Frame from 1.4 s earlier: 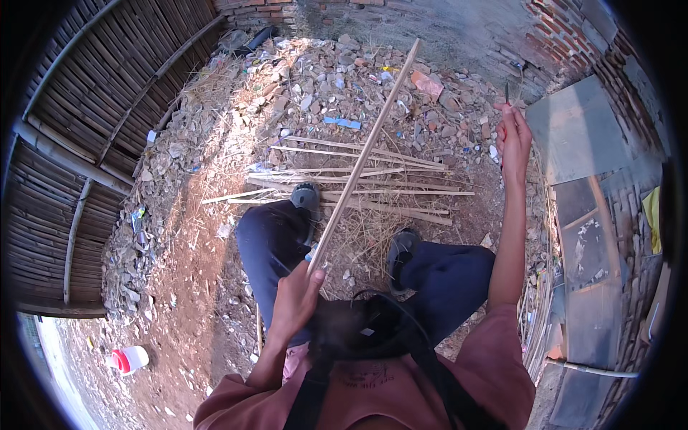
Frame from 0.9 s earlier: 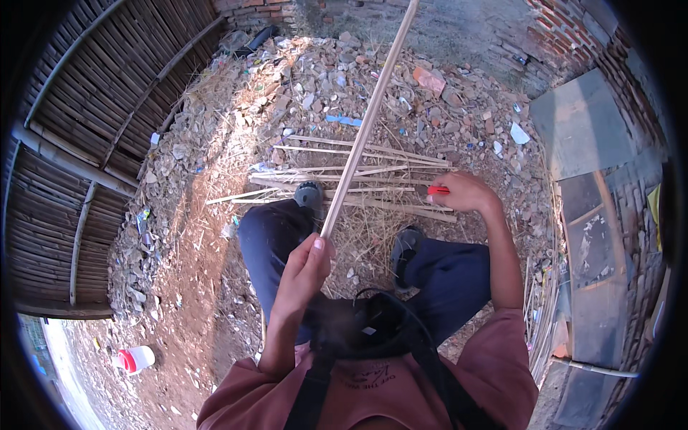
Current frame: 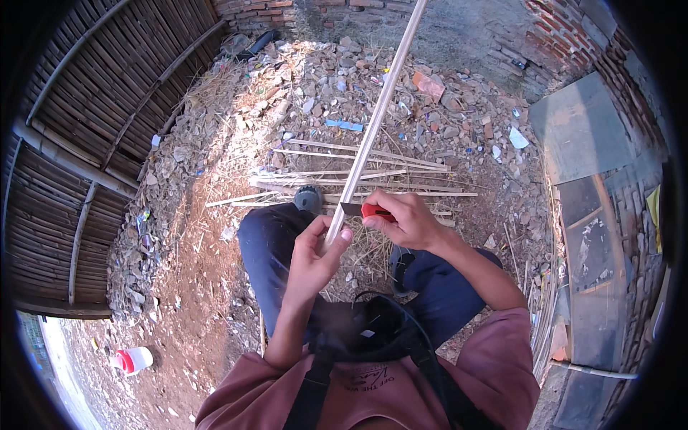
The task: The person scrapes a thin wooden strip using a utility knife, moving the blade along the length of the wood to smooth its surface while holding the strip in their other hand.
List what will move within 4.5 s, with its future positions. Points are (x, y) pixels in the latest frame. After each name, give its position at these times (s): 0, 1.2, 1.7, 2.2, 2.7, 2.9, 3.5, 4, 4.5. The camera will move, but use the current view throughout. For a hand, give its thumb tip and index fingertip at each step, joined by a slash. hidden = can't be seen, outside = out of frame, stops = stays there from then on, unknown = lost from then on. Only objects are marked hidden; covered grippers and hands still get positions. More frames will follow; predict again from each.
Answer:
thin wooden strip: (372, 129) (368, 130) (362, 130) (362, 130) (364, 130) (366, 132) (386, 151) (380, 160) (394, 170)
red utility knife: (371, 211) (355, 225) (357, 217) (355, 226) (356, 221) (357, 215) (411, 151) (442, 125) (436, 145)
left hand: (347, 229)/(346, 236) (358, 236)/(329, 229) (359, 232)/(344, 231) (360, 237)/(351, 226) (359, 232)/(348, 229) (360, 228)/(343, 233) (357, 259)/(334, 274) (340, 266)/(326, 277) (334, 266)/(325, 279)
right hand: (363, 223)/(368, 210) (354, 235)/(353, 222) (354, 227)/(357, 214) (353, 235)/(356, 222) (353, 233)/(356, 218) (354, 226)/(358, 213) (403, 153)/(406, 152) (435, 128)/(434, 129) (420, 137)/(411, 137)

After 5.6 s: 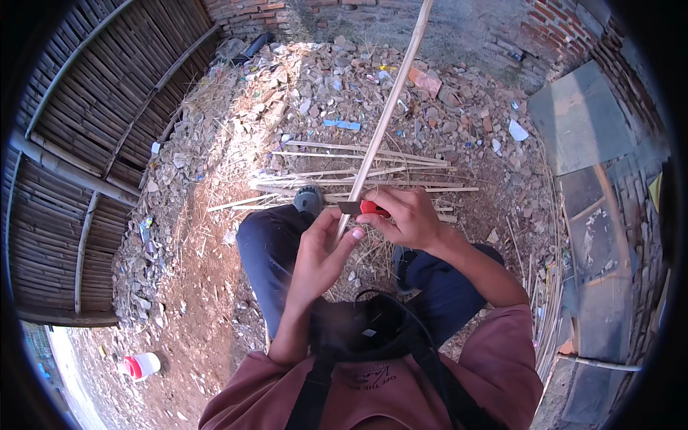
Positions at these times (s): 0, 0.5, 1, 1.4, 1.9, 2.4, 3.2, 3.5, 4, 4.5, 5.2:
thin wooden strip: (381, 131) (374, 127) (377, 122) (379, 121) (389, 140) (387, 136) (379, 119) (374, 120) (376, 119) (387, 156) (396, 165)
red utility knife: (368, 207) (365, 208) (366, 206) (368, 202) (411, 158) (392, 178) (361, 213) (359, 212) (361, 211) (420, 136) (431, 152)
left hand: (361, 229)/(358, 216) (357, 218)/(345, 219) (357, 221)/(346, 214) (355, 217)/(349, 215) (353, 236)/(350, 238) (344, 233)/(350, 235) (345, 223)/(340, 237) (344, 223)/(342, 226) (342, 224)/(341, 225) (350, 250)/(351, 248) (349, 260)/(348, 262)
right hand: (360, 221)/(365, 199) (362, 220)/(360, 196) (360, 219)/(360, 196) (361, 215)/(364, 195) (397, 163)/(403, 156) (385, 186)/(389, 175) (356, 226)/(362, 212) (355, 224)/(363, 211) (355, 221)/(365, 210) (414, 140)/(418, 134) (409, 151)/(400, 149)

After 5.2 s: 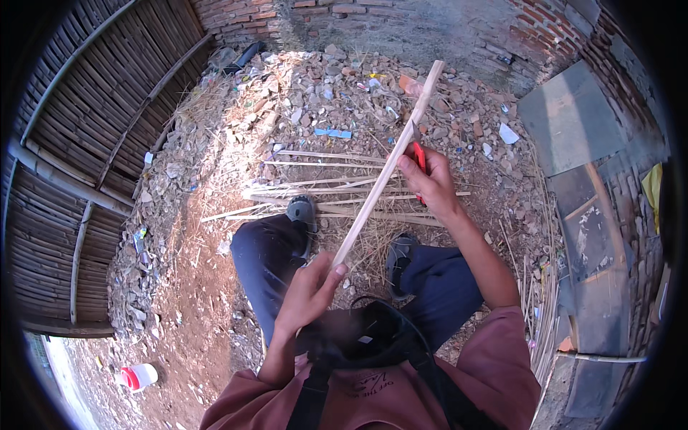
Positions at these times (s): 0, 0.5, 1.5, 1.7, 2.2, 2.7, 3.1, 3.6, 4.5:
thin wooden strip: (386, 173) (374, 172) (364, 158) (361, 160) (366, 177) (362, 164) (356, 159) (356, 159) (369, 199)
red utility knife: (420, 159) (399, 182) (360, 216) (359, 214) (404, 155) (364, 205) (355, 219) (358, 211) (448, 119)
left hand: (343, 267)/(341, 269) (354, 251)/(351, 249) (354, 228)/(351, 230) (351, 227)/(351, 228) (354, 236)/(348, 251) (347, 231)/(344, 240) (344, 231)/(340, 229) (349, 227)/(339, 242) (342, 265)/(337, 284)
right hand: (399, 159)/(389, 156) (379, 187)/(378, 181) (353, 227)/(360, 214) (354, 224)/(359, 212) (388, 164)/(395, 157) (359, 214)/(363, 200) (350, 228)/(354, 215) (356, 212)/(362, 203) (445, 121)/(441, 125)

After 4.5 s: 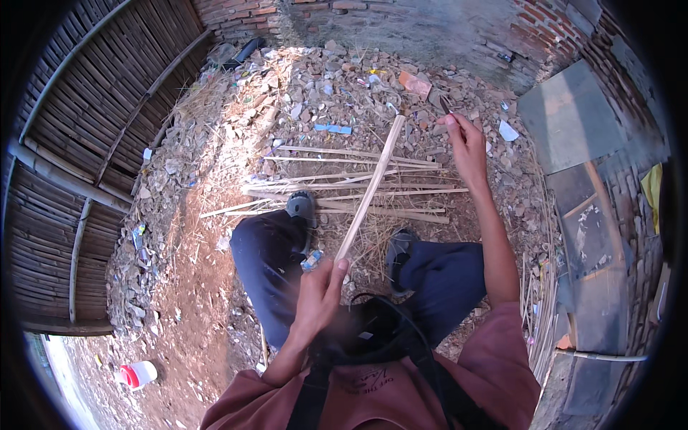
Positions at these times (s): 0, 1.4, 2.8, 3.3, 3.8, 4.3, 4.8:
thin wooden strip: (370, 193) (367, 193) (394, 209) (405, 221) (403, 219) (398, 209) (407, 208)
red utility knife: (449, 114) (412, 162) (472, 142) (481, 144) (475, 147) (478, 138) (491, 137)
left hand: (343, 260)/(338, 279) (352, 201)/(364, 190) (335, 315)/(335, 274) (199, 191)/(164, 169) (181, 206)/(164, 189) (205, 222)/(190, 203) (342, 309)/(336, 302)
right hand: (447, 116)/(442, 120) (383, 171)/(384, 163) (458, 120)/(446, 118) (485, 117)/(468, 116) (478, 119)/(461, 118) (464, 114)/(456, 115) (477, 113)/(472, 109)

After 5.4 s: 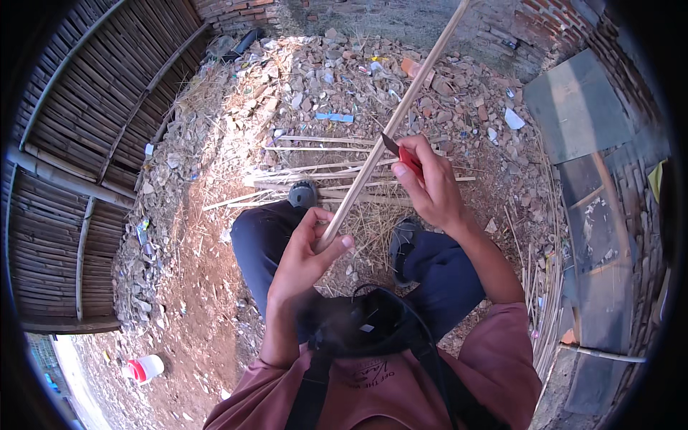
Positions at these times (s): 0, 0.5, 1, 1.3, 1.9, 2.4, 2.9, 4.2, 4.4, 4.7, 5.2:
thin wooden strip: (387, 135) (373, 127) (383, 129) (387, 129) (377, 112) (368, 115) (363, 117) (364, 116) (370, 118) (367, 118) (354, 115)
red utility knife: (407, 159) (360, 206) (375, 194) (388, 176) (353, 205) (351, 207) (349, 207) (352, 196) (397, 136) (395, 151) (350, 209)
left hand: (351, 240)/(340, 224) (349, 229)/(332, 208) (353, 232)/(344, 215) (347, 233)/(354, 241) (338, 218)/(343, 221) (346, 218)/(342, 213) (348, 219)/(338, 215) (344, 208)/(333, 225) (342, 220)/(327, 239) (346, 221)/(333, 235) (343, 222)/(335, 223)
right hand: (393, 166)/(400, 147) (350, 219)/(357, 198) (351, 202)/(362, 196) (367, 183)/(377, 178) (349, 215)/(355, 204) (349, 216)/(351, 202) (346, 220)/(346, 201) (352, 204)/(353, 190) (388, 150)/(392, 140) (390, 156)/(393, 147) (347, 219)/(347, 205)

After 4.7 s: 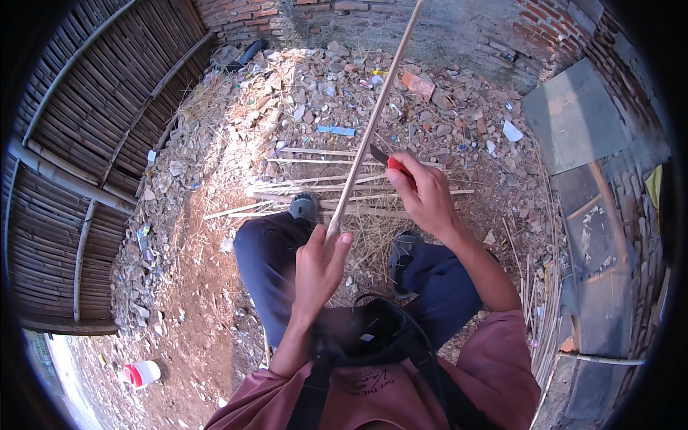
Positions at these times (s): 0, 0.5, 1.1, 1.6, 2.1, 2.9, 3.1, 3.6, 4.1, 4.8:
thin wooden strip: (369, 133) (357, 130) (358, 130) (364, 130) (369, 132) (369, 141) (368, 141) (374, 135) (344, 131) (361, 131)
red utility knife: (396, 166) (352, 221) (350, 222) (351, 220) (352, 217) (357, 208) (357, 206) (409, 155) (353, 219) (352, 221)
left hand: (348, 233)/(335, 246) (346, 234)/(337, 235) (342, 234)/(336, 241) (341, 231)/(340, 235) (342, 226)/(336, 240) (343, 219)/(338, 229) (345, 221)/(336, 231) (342, 232)/(336, 247) (332, 229)/(336, 226) (349, 235)/(343, 234)
right hand: (392, 170)/(394, 161) (349, 230)/(350, 217) (348, 233)/(345, 217) (346, 230)/(349, 215) (349, 225)/(354, 214) (353, 216)/(357, 206) (353, 215)/(358, 204) (400, 159)/(403, 152) (348, 232)/(351, 216) (349, 232)/(351, 219)

